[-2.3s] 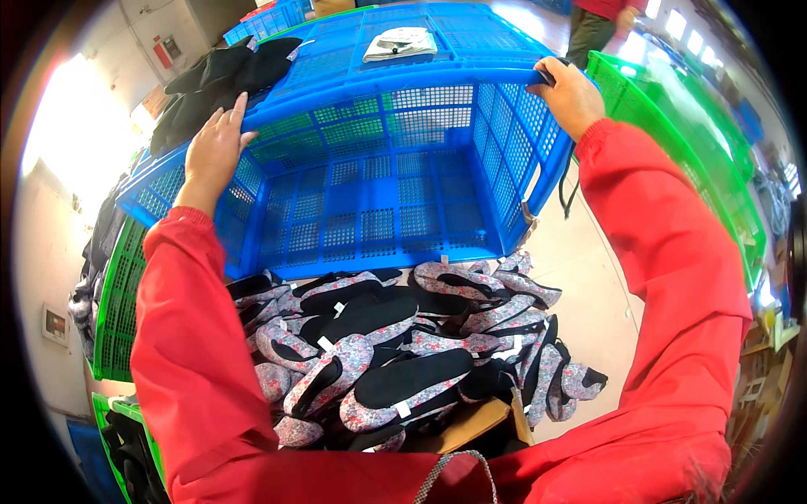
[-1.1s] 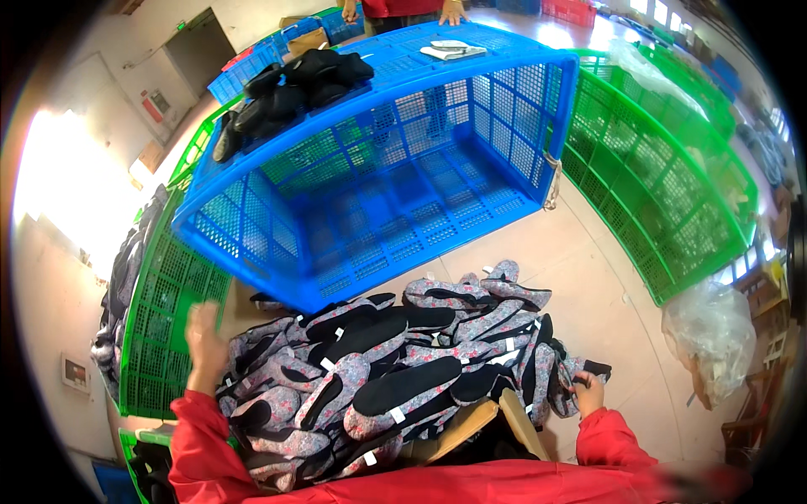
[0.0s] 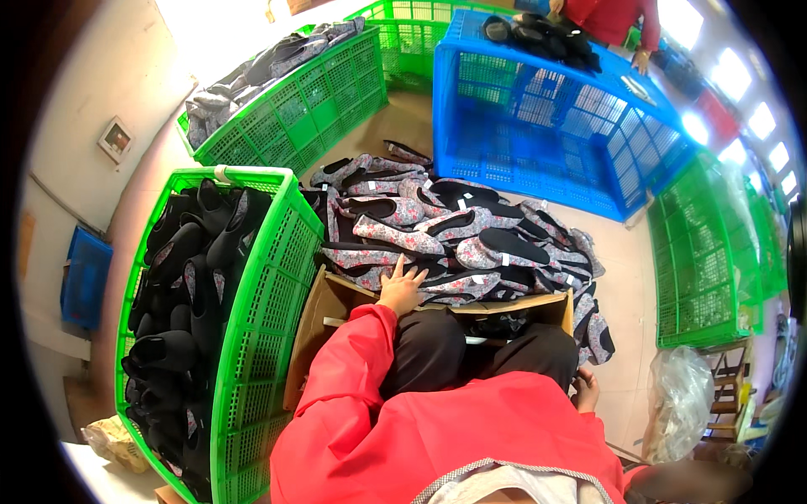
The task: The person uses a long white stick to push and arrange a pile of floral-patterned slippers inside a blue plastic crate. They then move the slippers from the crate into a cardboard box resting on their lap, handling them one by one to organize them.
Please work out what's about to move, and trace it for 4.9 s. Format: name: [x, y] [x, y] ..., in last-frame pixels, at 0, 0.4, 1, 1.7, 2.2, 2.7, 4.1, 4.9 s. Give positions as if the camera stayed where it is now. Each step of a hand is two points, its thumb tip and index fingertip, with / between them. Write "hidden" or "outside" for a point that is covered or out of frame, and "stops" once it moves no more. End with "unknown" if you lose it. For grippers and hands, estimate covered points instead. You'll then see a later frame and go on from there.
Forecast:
long white stick: [472, 340] [472, 340] [472, 340] [472, 340] [450, 333] [415, 322] [311, 292] [326, 336]
floral slipper with black sole: hidden hidden [453, 287] [436, 274] stops
small black thread snips: [577, 382] [586, 405] [536, 391] [561, 404] [558, 413] [550, 409] [545, 404] [548, 402]
left hand: [423, 300]/[426, 271] [384, 292]/[378, 267] [443, 267]/[447, 261] [401, 321]/[400, 323] [405, 331]/[396, 328] [386, 308]/[391, 311] [367, 303]/[367, 307] [415, 289]/[417, 277]
right hand: [578, 379]/[580, 371] [593, 407]/[598, 392] [538, 393]/[541, 382] [563, 404]/[567, 394] [559, 416]/[563, 407] [554, 410]/[557, 401] [548, 408]/[550, 399] [548, 405]/[553, 394]

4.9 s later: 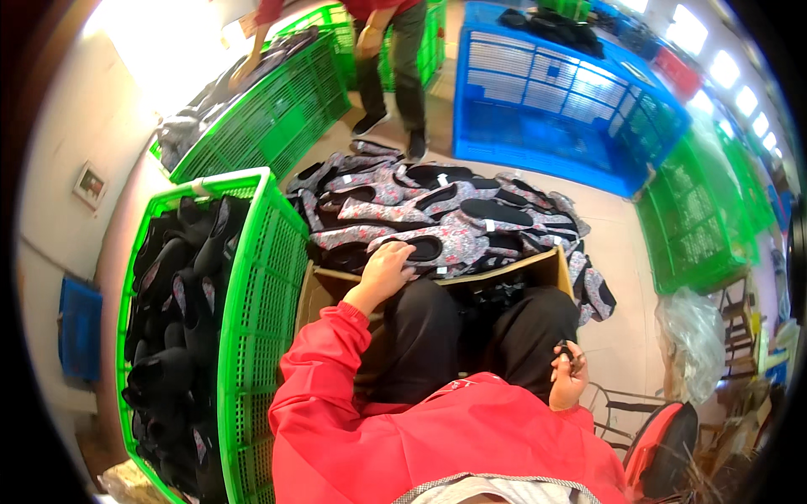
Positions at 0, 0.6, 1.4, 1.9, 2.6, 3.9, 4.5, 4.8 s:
long white stick: [333, 320] [368, 355] stops
floral slipper with black sole: [429, 247] [396, 232] [431, 382] [439, 373] [438, 375] [427, 389] stops
small black thread snips: [564, 353] [575, 348] [502, 343] [499, 343] [515, 341] [502, 378] [485, 368] [483, 365]
left hand: [407, 265]/[407, 252] [353, 225]/[360, 224] [435, 362]/[447, 368] [441, 365]/[451, 368] [493, 353]/[492, 338] [480, 350]/[472, 354] [484, 345]/[476, 346] [485, 345]/[477, 347]
right hand: [565, 357]/[568, 344] [562, 351]/[557, 338] [482, 353]/[480, 331] [487, 345]/[487, 339] [496, 343]/[497, 340] [514, 370]/[496, 367] [488, 365]/[482, 371] [487, 362]/[483, 369]

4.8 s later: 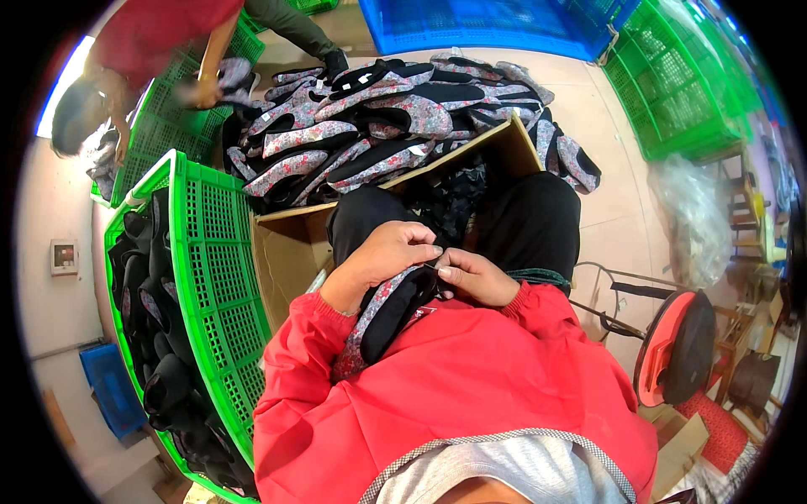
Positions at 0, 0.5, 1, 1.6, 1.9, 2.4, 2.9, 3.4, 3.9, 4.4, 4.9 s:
floral slipper with black sole: [386, 312] [385, 313] [387, 312] [397, 292] [397, 290] [399, 288] [398, 289] [399, 287] [401, 286] [405, 288] [395, 319]
small black thread snips: [439, 275] [440, 271] [440, 271] [440, 295] [440, 296] [438, 304] [437, 301] [431, 298] [429, 302] [426, 299] [451, 284]
left hand: [435, 251]/[427, 255] [435, 250]/[426, 257] [438, 246]/[431, 256] [398, 312]/[396, 305] [401, 304]/[396, 286] [391, 286]/[389, 280] [395, 295]/[391, 292] [394, 286]/[389, 280] [395, 293]/[395, 290] [400, 294]/[399, 289] [417, 261]/[421, 248]
right hand: [442, 270]/[441, 279] [442, 268]/[442, 277] [444, 264]/[443, 274] [446, 286]/[439, 296] [443, 287]/[440, 298] [441, 299]/[432, 305] [436, 292]/[433, 293] [432, 292]/[428, 291] [424, 297]/[432, 292] [419, 291]/[426, 288] [462, 290]/[453, 286]

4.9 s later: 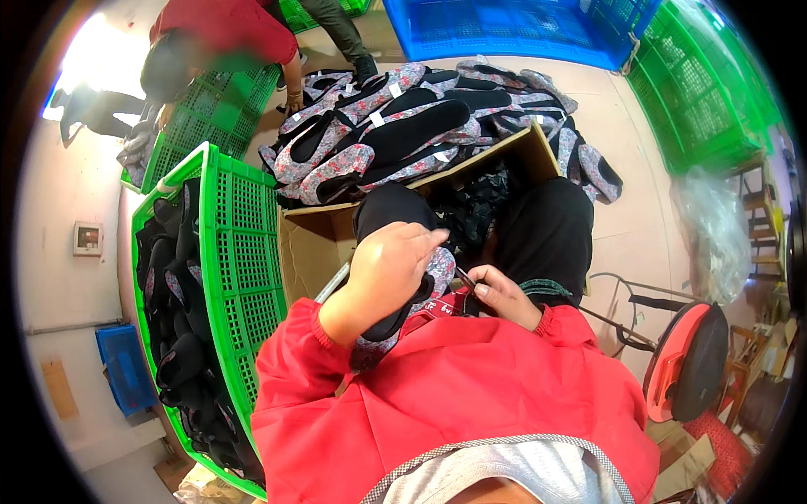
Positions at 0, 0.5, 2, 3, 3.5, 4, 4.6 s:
floral slipper with black sole: [406, 306] [407, 303] [408, 292] [440, 286] [428, 291] [432, 267] [391, 231]
small black thread snips: [465, 280] [461, 292] [470, 252] [482, 236] [459, 233] [476, 226] [495, 218]
left hand: [432, 253]/[436, 240] [420, 281]/[431, 263] [415, 253]/[419, 235] [436, 255]/[439, 240] [425, 270]/[449, 262] [417, 247]/[430, 221] [317, 238]/[322, 223]
right hand: [476, 286]/[467, 282] [466, 295]/[455, 288] [459, 262]/[465, 239] [479, 251]/[467, 239] [447, 256]/[445, 246] [439, 236]/[429, 228] [459, 237]/[469, 202]

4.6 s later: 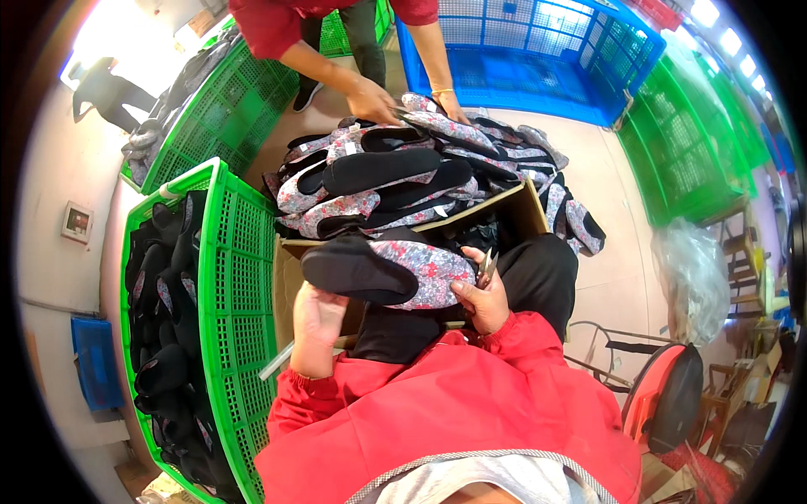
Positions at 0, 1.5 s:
floral slipper with black sole: [391, 273] [412, 313]
small black thread snips: [487, 268] [476, 294]
left hand: [320, 273]/[326, 259] [437, 279]/[436, 274]
right hand: [454, 284]/[464, 252] [446, 309]/[449, 287]

